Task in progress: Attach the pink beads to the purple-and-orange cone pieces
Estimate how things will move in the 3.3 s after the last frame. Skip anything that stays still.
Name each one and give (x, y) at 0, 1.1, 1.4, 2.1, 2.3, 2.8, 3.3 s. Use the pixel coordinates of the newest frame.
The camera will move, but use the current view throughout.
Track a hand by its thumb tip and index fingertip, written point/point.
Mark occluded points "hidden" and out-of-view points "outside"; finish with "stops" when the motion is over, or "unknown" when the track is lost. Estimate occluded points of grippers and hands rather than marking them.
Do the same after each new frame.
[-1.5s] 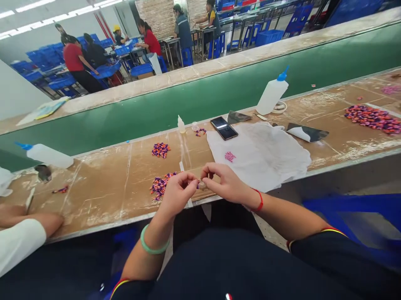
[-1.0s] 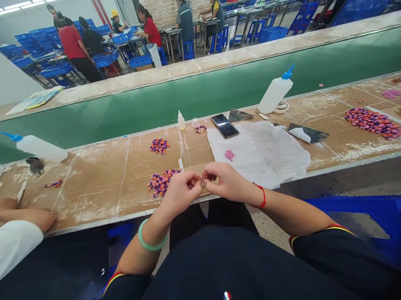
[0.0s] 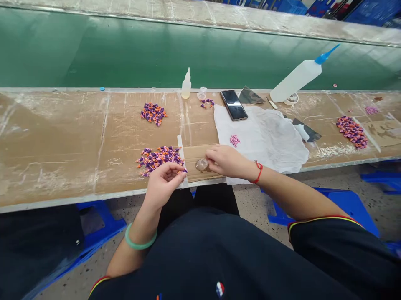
purple-and-orange cone piece: (185, 172) (197, 174) (200, 173) (202, 174) (203, 174) (204, 175) (209, 180)
left hand: (188, 174)/(183, 171) (203, 177)/(194, 176) (205, 176)/(198, 174) (207, 178)/(201, 176) (207, 179)/(202, 176) (207, 178)/(201, 175) (206, 180)/(212, 182)
right hand: (209, 161)/(210, 164) (201, 174)/(206, 175) (206, 173)/(209, 177) (207, 173)/(208, 179) (209, 174)/(208, 180) (211, 176)/(210, 182) (225, 169)/(215, 165)

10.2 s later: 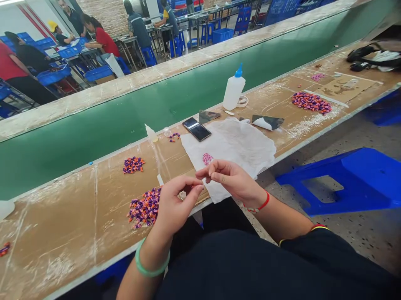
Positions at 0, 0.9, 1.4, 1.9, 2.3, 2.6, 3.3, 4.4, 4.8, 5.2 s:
purple-and-orange cone piece: hidden (203, 197) (205, 199) (211, 206) hidden hidden hidden hidden hidden hidden
left hand: (200, 185)/(204, 186) (212, 195)/(210, 177) (215, 198)/(214, 179) (216, 198)/(212, 190) (209, 188)/(214, 187) (207, 188)/(212, 191) (208, 198)/(206, 203) (203, 195)/(200, 203) (195, 197)/(198, 207) (191, 198)/(193, 206)
right hand: (209, 174)/(211, 178) (211, 179)/(214, 182) (211, 180)/(217, 180) (210, 189)/(210, 195) (209, 186)/(214, 186) (207, 187)/(212, 186) (211, 192)/(213, 198) (208, 190)/(208, 196) (201, 195)/(203, 200) (194, 197)/(200, 202)

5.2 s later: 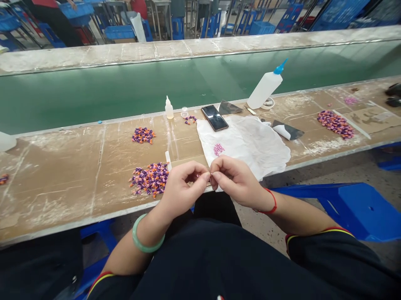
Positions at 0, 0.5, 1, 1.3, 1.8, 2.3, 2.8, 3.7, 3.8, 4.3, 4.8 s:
purple-and-orange cone piece: hidden (176, 183) (169, 188) (169, 188) (173, 191) (181, 191) (183, 190) (185, 191) (184, 192) hidden hidden
left hand: (208, 174)/(207, 183) (179, 184)/(176, 184) (171, 191)/(169, 190) (172, 191)/(168, 190) (176, 195)/(171, 193) (184, 195)/(179, 195) (186, 195)/(182, 192) (184, 192)/(185, 192) (182, 191)/(185, 193) (154, 174)/(156, 175) (153, 144)/(150, 143)
right hand: (212, 174)/(217, 181) (201, 175)/(206, 178) (190, 174)/(196, 175) (191, 174)/(196, 175) (180, 190)/(186, 191) (187, 191)/(189, 193) (189, 190)/(191, 195) (196, 184)/(188, 187) (200, 180)/(189, 182) (215, 165)/(217, 168) (220, 161)/(221, 167)

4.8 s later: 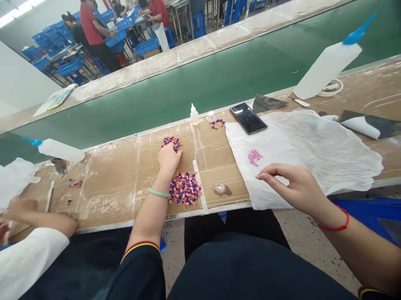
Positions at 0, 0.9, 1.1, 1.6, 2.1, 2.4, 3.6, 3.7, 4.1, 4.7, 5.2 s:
purple-and-orange cone piece: hidden (194, 169) (202, 177) (208, 186) (207, 190) (216, 188) hidden hidden (217, 194) (206, 202) (207, 202)
left hand: (180, 151)/(178, 151) (193, 170)/(192, 169) (204, 179)/(201, 177) (211, 185)/(207, 184) (209, 188)/(206, 188) (220, 188)/(217, 190) (246, 194)/(242, 199) (246, 195)/(242, 200) (221, 195)/(216, 196) (210, 204)/(207, 205) (209, 207)/(205, 203)
right hand: (260, 175)/(261, 182) (272, 166)/(271, 169) (263, 167)/(261, 169) (260, 165)/(259, 167) (259, 163)/(257, 167) (262, 165)/(258, 170) (251, 191)/(253, 196) (251, 193)/(252, 197) (238, 189)/(241, 196) (222, 185)/(226, 187) (216, 196)/(224, 199)

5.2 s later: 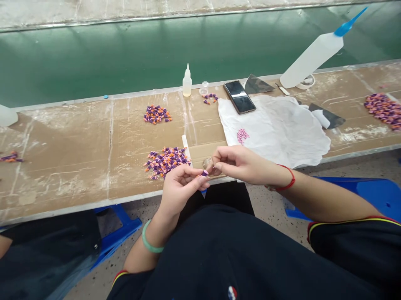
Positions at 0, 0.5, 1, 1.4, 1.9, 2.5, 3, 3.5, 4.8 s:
purple-and-orange cone piece: (204, 173) (213, 174) (204, 173) (204, 172) (212, 175) (214, 175) (214, 174) (212, 170) hidden
left hand: (209, 177)/(200, 175) (221, 179)/(209, 176) (209, 177)/(199, 175) (207, 175)/(201, 173) (217, 180)/(209, 176) (220, 181)/(211, 176) (220, 179)/(210, 175) (220, 175)/(209, 170) unknown
right hand: (213, 168)/(221, 170) (218, 173)/(224, 177) (218, 161)/(221, 162) (217, 162)/(220, 164) (218, 174)/(223, 178) (220, 174)/(222, 178) (220, 174)/(223, 180) (226, 165)/(225, 168) (247, 144)/(247, 145)

